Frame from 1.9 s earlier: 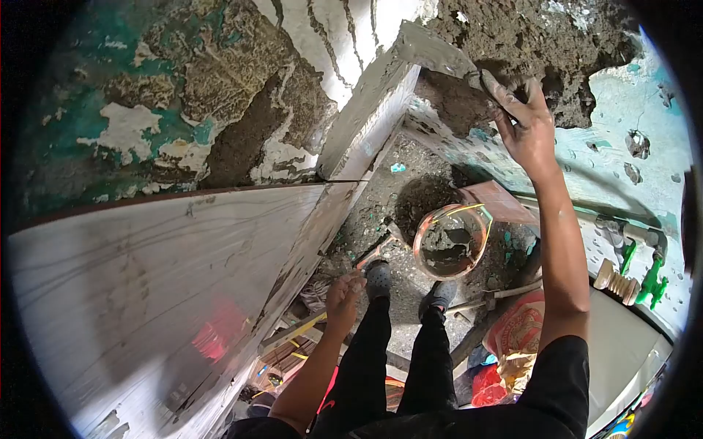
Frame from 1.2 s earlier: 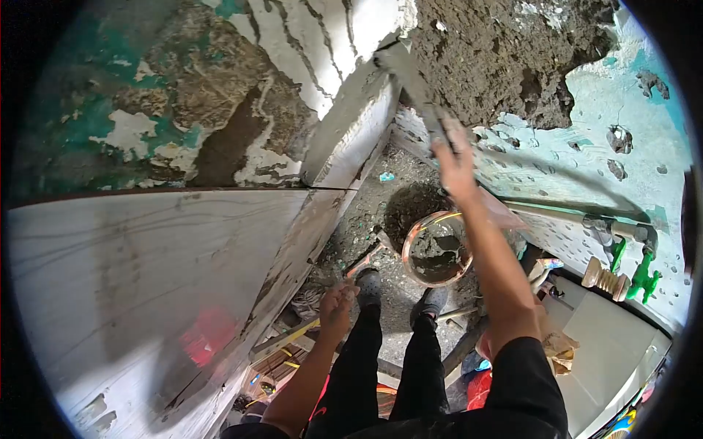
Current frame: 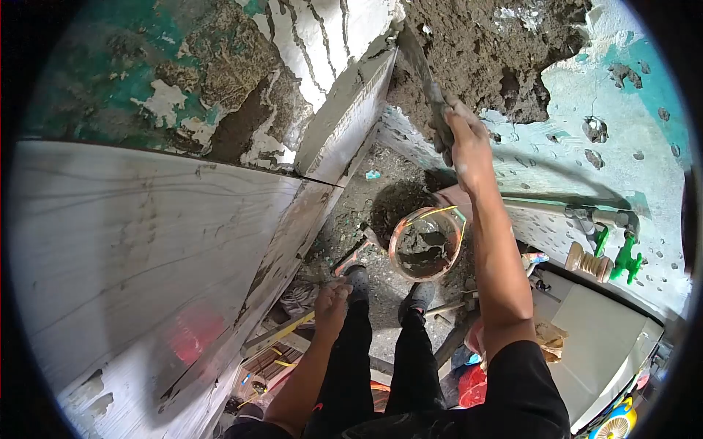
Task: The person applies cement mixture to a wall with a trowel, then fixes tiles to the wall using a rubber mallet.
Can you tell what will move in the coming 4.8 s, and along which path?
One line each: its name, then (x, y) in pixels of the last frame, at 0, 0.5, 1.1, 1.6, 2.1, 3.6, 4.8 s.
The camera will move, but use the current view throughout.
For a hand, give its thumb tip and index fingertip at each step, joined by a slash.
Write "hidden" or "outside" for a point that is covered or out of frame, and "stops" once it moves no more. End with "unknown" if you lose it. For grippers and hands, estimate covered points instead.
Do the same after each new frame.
metal cement trowel: (425, 83) (371, 151) (406, 81) (438, 85) (388, 95) (399, 227) (426, 257)
left hand: (344, 291)/(343, 281) (345, 292)/(345, 282) (343, 293)/(341, 281) (343, 293)/(343, 283) (347, 297)/(345, 285) (354, 292)/(351, 283) (319, 220)/(309, 187)
right hand: (448, 112)/(438, 100) (409, 186)/(390, 172) (417, 117)/(415, 98) (453, 126)/(447, 108) (407, 137)/(393, 124) (434, 266)/(412, 249) (420, 279)/(422, 278)

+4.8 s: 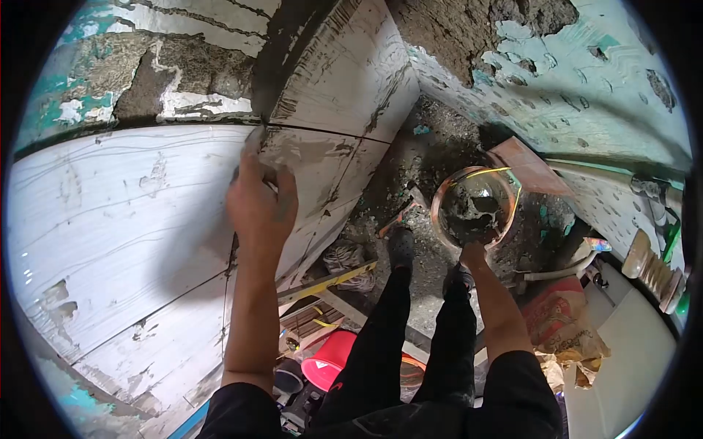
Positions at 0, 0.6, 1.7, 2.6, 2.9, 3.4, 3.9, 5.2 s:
left hand: (279, 168)/(263, 134) (274, 149)/(263, 123) (270, 129)/(259, 125) (271, 123)/(264, 124) (272, 123)/(262, 124) (273, 128)/(259, 122) (283, 145)/(261, 122) (278, 152)/(263, 122)
right hand: (462, 250)/(466, 249) (363, 19)/(378, 8) outside outside outside (399, 67)/(405, 55) (386, 89)/(382, 94) (381, 73)/(388, 80)

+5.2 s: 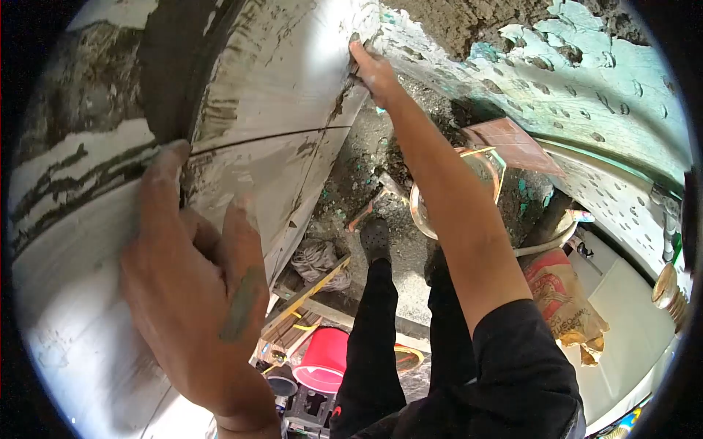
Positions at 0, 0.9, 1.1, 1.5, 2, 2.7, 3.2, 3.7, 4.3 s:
rubber mallet with wooden handle: (505, 286) (505, 286) (492, 279) hidden hidden (496, 259) (504, 125) (388, 67) (381, 76)
left hand: (218, 208)/(179, 153) (387, 322)/(381, 317) (432, 327)/(429, 322) (396, 152)/(393, 146) (345, 63)/(356, 22) (322, 79)/(349, 26) (322, 86)/(356, 28) stops
right hand: (350, 44)/(355, 52) (456, 275)/(459, 268) (482, 276)/(485, 273) (486, 251)/(490, 248) (497, 252)/(501, 249) (501, 236)/(493, 232) (502, 151)/(494, 132) (395, 78)/(395, 64) (385, 83)/(385, 71)

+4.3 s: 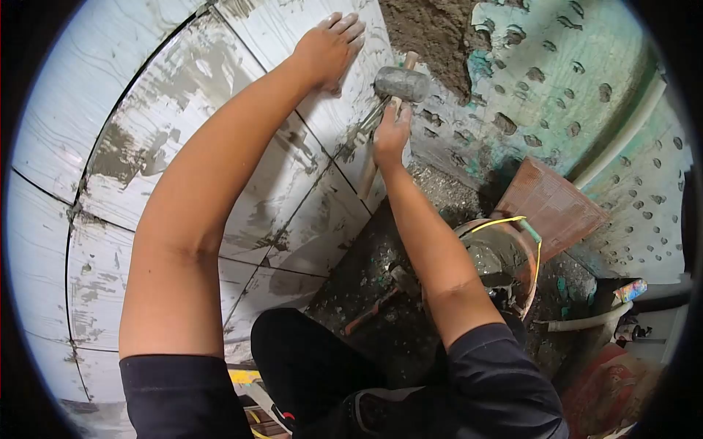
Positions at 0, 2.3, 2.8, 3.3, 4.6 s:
rubber mallet with wooden handle: (392, 110) (382, 117) (380, 120) (384, 121) (391, 121)
left hand: (332, 84)/(361, 36) outside outside outside outside
right hand: (391, 104)/(394, 101) (376, 115)/(379, 113) (374, 118)/(379, 114) (380, 117)/(383, 114) (385, 117)/(388, 116)

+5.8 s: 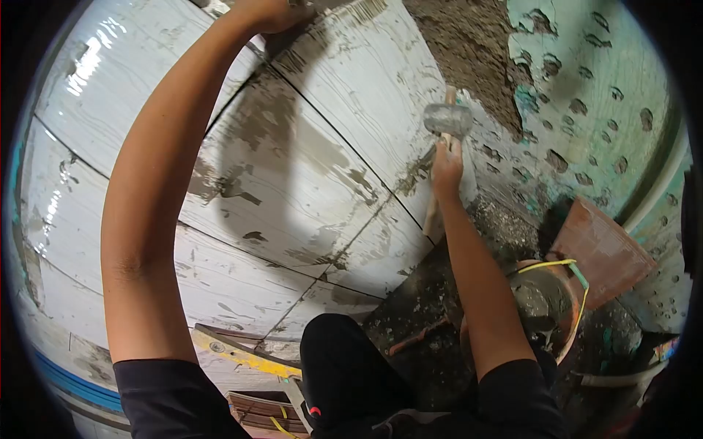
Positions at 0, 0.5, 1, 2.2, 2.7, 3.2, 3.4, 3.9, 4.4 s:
rubber mallet with wooden handle: (445, 145) (448, 146) (448, 146) (446, 155) (452, 169) (457, 181) (446, 174) stops
left hand: (306, 14)/(286, 16) (299, 41)/(280, 40) (302, 37)/(280, 41) (285, 44)/(274, 40) unknown

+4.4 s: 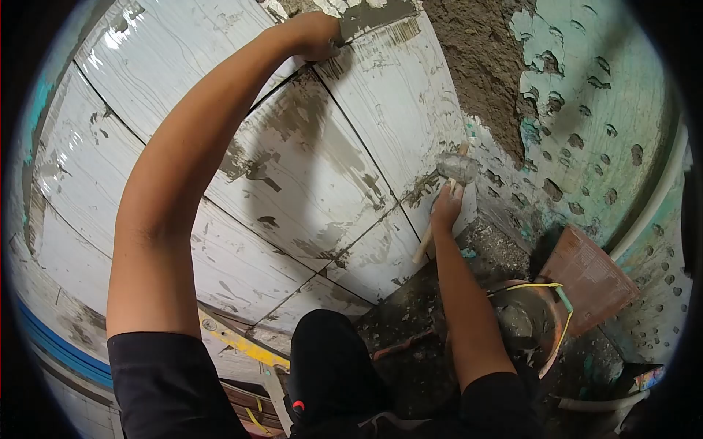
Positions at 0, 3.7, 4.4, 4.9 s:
metal cement trowel: hidden hidden (381, 29) (392, 56)

